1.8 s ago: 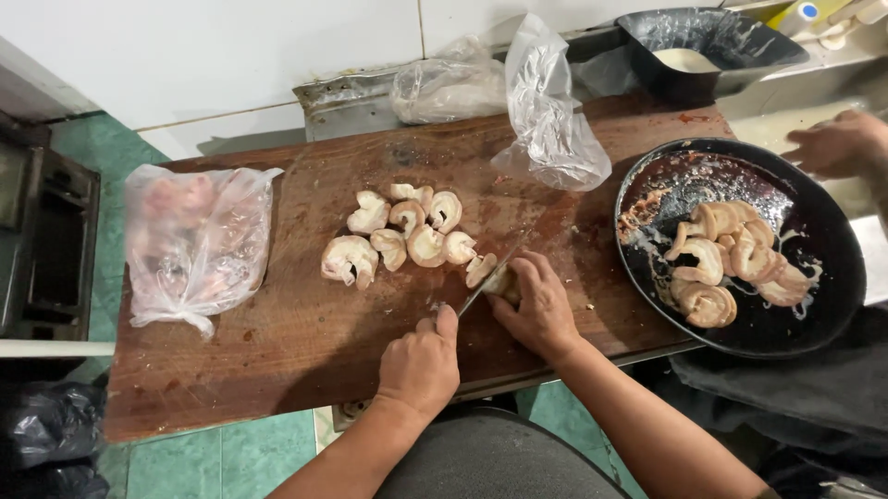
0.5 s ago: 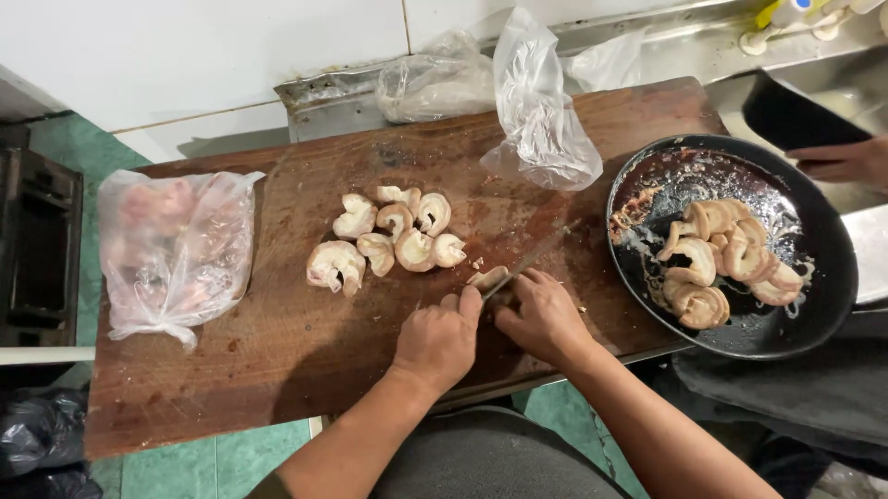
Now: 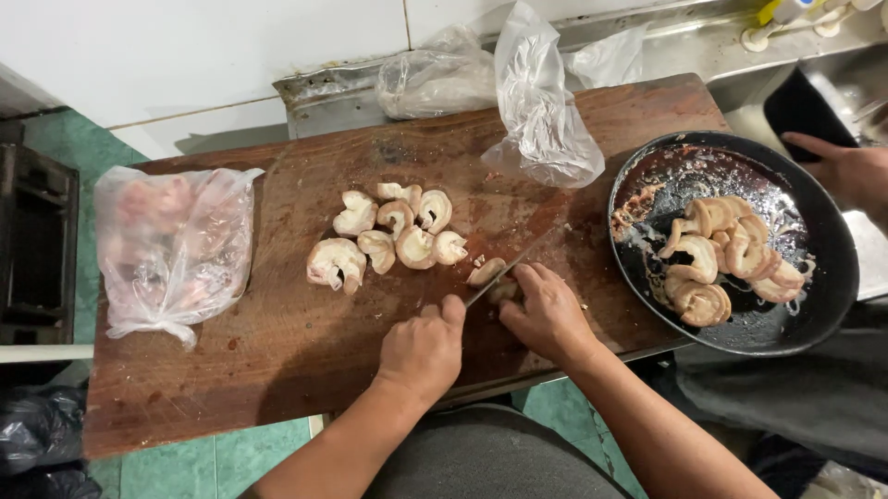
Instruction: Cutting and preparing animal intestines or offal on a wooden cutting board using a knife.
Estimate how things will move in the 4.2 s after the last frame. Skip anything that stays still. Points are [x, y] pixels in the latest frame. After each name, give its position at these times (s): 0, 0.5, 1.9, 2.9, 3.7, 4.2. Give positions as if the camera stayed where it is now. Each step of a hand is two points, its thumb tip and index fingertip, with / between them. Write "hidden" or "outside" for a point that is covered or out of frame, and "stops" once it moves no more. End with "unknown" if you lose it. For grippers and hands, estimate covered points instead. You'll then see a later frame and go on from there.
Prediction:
knife with cream handle: [479, 294] [470, 303] [439, 306] [485, 298] [490, 293] [449, 328]
short coiled piece of intestine: [499, 284] [498, 282] [525, 286] [524, 260] [522, 261] [540, 273]
left hand: [448, 323]/[445, 313] [441, 338]/[439, 320] [431, 352]/[415, 332] [454, 338]/[454, 318] [461, 333]/[460, 312] [419, 376]/[411, 360]
right hand: [507, 305]/[513, 271] [507, 309]/[504, 282] [533, 276]/[543, 255] [529, 275]/[543, 243] [526, 274]/[537, 249] [546, 287]/[550, 256]

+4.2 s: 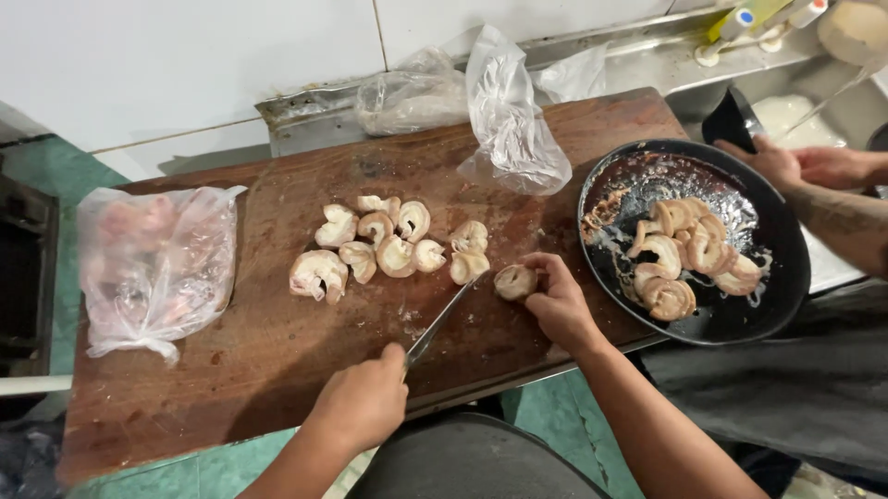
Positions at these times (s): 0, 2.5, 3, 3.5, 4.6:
knife with cream handle: [426, 337] hidden hidden hidden [341, 354]
short coiled piece of intestine: [515, 281] [341, 304] stops
long coiled strand of intestine: [723, 261] [693, 237] [703, 236] [653, 219] [472, 277]
right hand: [520, 294]/[523, 264] [661, 208]/[689, 167] [707, 258]/[716, 246] [684, 270]/[673, 237] [505, 302]/[506, 294]

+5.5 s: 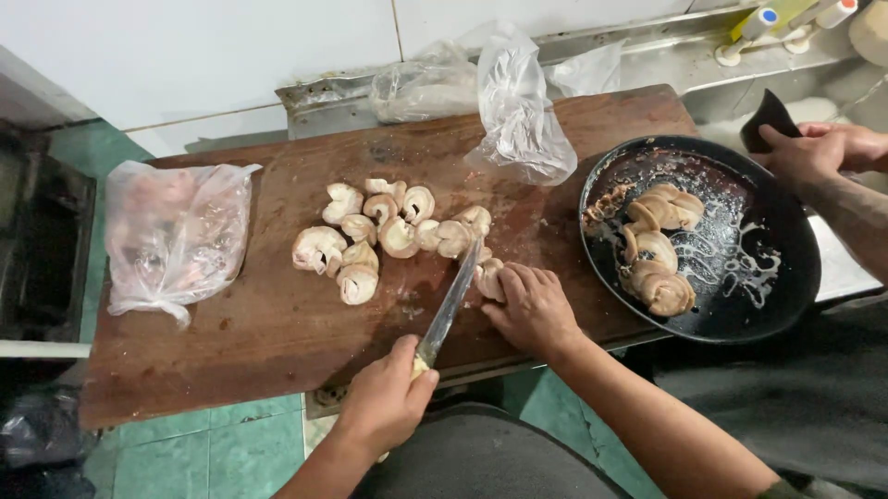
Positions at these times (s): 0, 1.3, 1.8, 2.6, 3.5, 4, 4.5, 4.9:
knife with cream handle: [437, 330] [475, 307] [475, 321] [473, 324] [362, 370] [436, 312] [477, 287] [399, 358]
long coiled strand of intestine: [475, 258] [479, 269] [481, 271] [470, 263] [437, 280] [458, 269] [464, 274] [465, 255]
left hand: [431, 374]/[413, 340] [475, 341]/[457, 326] [469, 353]/[450, 342] [442, 372]/[440, 352] [346, 420]/[338, 390] [414, 350]/[403, 336] [433, 332]/[436, 320] [373, 405]/[361, 393]
right hand: [488, 307]/[500, 271] [509, 303]/[504, 299] [517, 301]/[515, 295] [561, 290]/[561, 278] [444, 316]/[455, 297] [492, 300]/[487, 283] [502, 305]/[495, 290] [497, 260]/[503, 244]

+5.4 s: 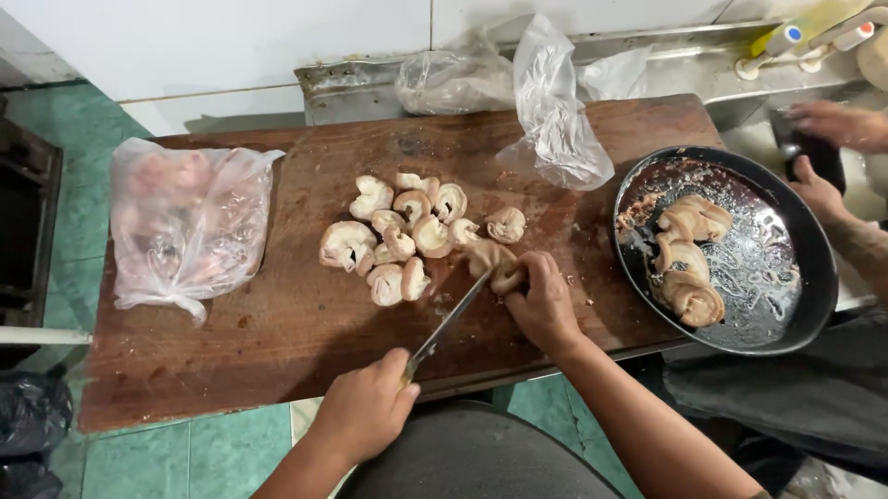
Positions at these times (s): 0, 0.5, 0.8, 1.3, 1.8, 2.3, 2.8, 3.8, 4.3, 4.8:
knife with cream handle: [429, 344] [500, 298] [508, 288] [499, 287] [502, 294] [503, 297] [512, 300] [527, 302] [429, 338] [405, 324]
long coiled strand of intestine: [494, 265] [487, 285] [487, 281] [481, 280] [483, 281] [487, 286] [495, 290] [502, 292] [477, 302] [484, 297]
left hand: [415, 389]/[401, 371] [483, 332]/[470, 318] [489, 324]/[476, 313] [483, 324]/[471, 312] [482, 328]/[474, 313] [484, 328]/[476, 313] [493, 330]/[483, 317] [482, 345]/[480, 331] [416, 397]/[402, 385] [406, 364]/[387, 340]
right hand: [507, 287]/[520, 264] [520, 293]/[525, 277] [520, 295]/[524, 277] [506, 294]/[514, 267] [510, 288]/[520, 275] [523, 305]/[526, 291] [530, 312]/[533, 303] [542, 311]/[542, 303] [494, 241]/[500, 228] [493, 316]/[490, 283]

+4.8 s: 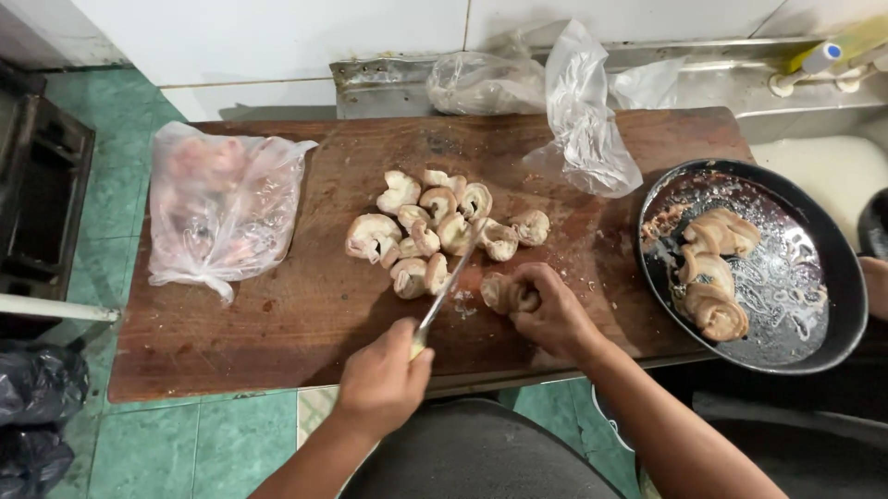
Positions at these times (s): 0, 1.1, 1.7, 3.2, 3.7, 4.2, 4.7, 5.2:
knife with cream handle: [433, 310] [355, 283] stops
long coiled strand of intestine: [508, 294] [538, 289] [541, 320] [533, 299] [543, 282] [542, 286] [531, 302] [521, 312]
left hand: [429, 351]/[412, 327] [422, 295]/[412, 270] [532, 322]/[536, 306] [533, 289]/[535, 278] [541, 302]/[536, 283] [544, 286]/[542, 253] [531, 281]/[527, 295] [484, 288]/[468, 269]
right hand: [516, 313]/[515, 281] [572, 272]/[551, 257] [555, 330]/[553, 304] [551, 308]/[550, 284] [555, 289]/[559, 262] [556, 278]/[556, 255] [553, 297]/[544, 270] [546, 294]/[551, 288]

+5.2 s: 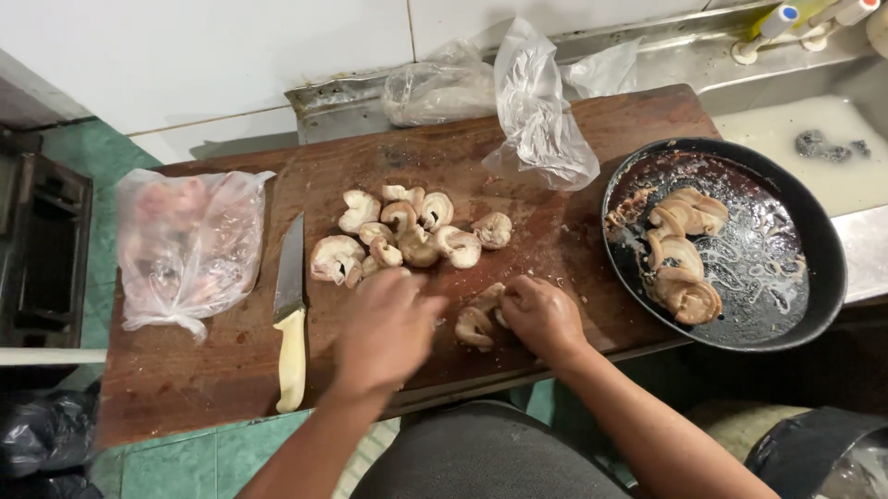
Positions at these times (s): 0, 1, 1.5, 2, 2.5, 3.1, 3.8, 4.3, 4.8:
knife with cream handle: [290, 310] [485, 286] [508, 313] [496, 349] [505, 317] [322, 341] [276, 309] stops
long coiled strand of intestine: [481, 317] [500, 301] [492, 314] [495, 312] [493, 307] [458, 318] [454, 319] [478, 303] [487, 287]
left hand: [432, 300]/[416, 283] [490, 352]/[488, 323] [496, 387]/[486, 330] [484, 414]/[480, 353] [481, 392]/[487, 329] [334, 379]/[306, 328] [431, 326]/[428, 299] [483, 304]/[482, 293] [473, 301]/[471, 278]
right hand: [504, 297]/[509, 290] [509, 306]/[523, 290] [527, 299]/[523, 289] [526, 304]/[527, 289] [551, 320]/[539, 317] [479, 315]/[467, 293] [475, 328]/[466, 307] [491, 310]/[478, 294] [501, 283]/[491, 272]

